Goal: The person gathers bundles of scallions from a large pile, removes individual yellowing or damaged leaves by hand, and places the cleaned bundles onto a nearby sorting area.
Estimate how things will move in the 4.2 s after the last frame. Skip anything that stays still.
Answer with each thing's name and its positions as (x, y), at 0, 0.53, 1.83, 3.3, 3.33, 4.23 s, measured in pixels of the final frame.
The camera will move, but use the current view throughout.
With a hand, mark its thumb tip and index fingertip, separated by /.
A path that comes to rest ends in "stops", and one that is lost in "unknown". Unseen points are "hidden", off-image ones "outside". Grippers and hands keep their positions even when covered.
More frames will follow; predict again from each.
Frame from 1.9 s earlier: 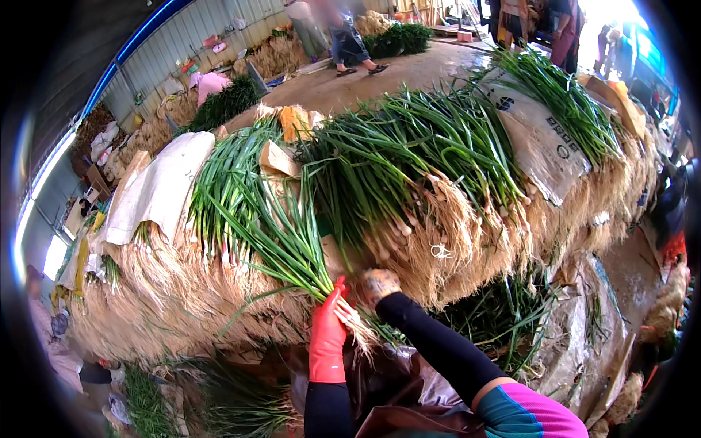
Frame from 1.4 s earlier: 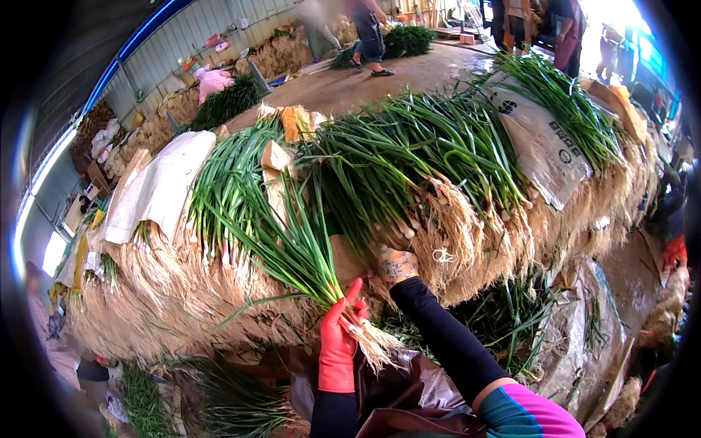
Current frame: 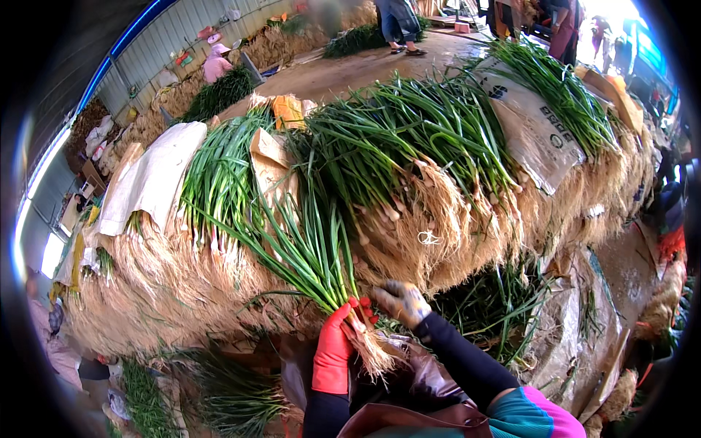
bunch of green scallions: (318, 276) (312, 277) (326, 267) (340, 284) (341, 288) (377, 276)
left hand: (345, 307)/(355, 304) (343, 315)/(351, 300) (357, 300)/(367, 284) (370, 315)/(382, 310) (372, 320)/(384, 314) (425, 299)/(431, 288)
right hand: (370, 299)/(373, 290) (368, 251)/(374, 244) (387, 233)/(388, 231) (394, 283)/(394, 282) (388, 288)/(388, 287) (473, 287)/(454, 276)

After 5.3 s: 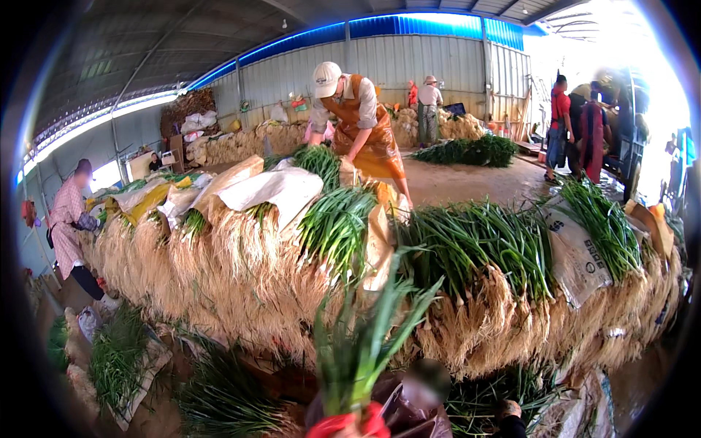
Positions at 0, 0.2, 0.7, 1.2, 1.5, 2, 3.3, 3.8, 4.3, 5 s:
bunch of green scallions: (353, 367) (224, 402) (192, 383) (246, 403) (244, 394) hidden hidden hidden hidden hidden
single scallion with white roots: hidden hidden hidden hidden hidden hidden (426, 320) (422, 332) (414, 334) (380, 306)
left hand: (365, 407)/(387, 405) outside/(282, 437) (211, 389)/(218, 384) (273, 418)/(276, 418) (272, 422)/(263, 415) (287, 403)/(285, 399) (423, 343)/(426, 351) (422, 354)/(426, 362) (409, 362)/(418, 370) (394, 337)/(405, 330)
right hand: (495, 408)/(499, 403) (507, 420)/(509, 410) (491, 404)/(492, 391) (503, 408)/(504, 396) (506, 413)/(505, 402) (481, 421)/(488, 413) (425, 351)/(430, 352) (445, 321)/(441, 323) (417, 359)/(416, 357) (420, 328)/(421, 327)

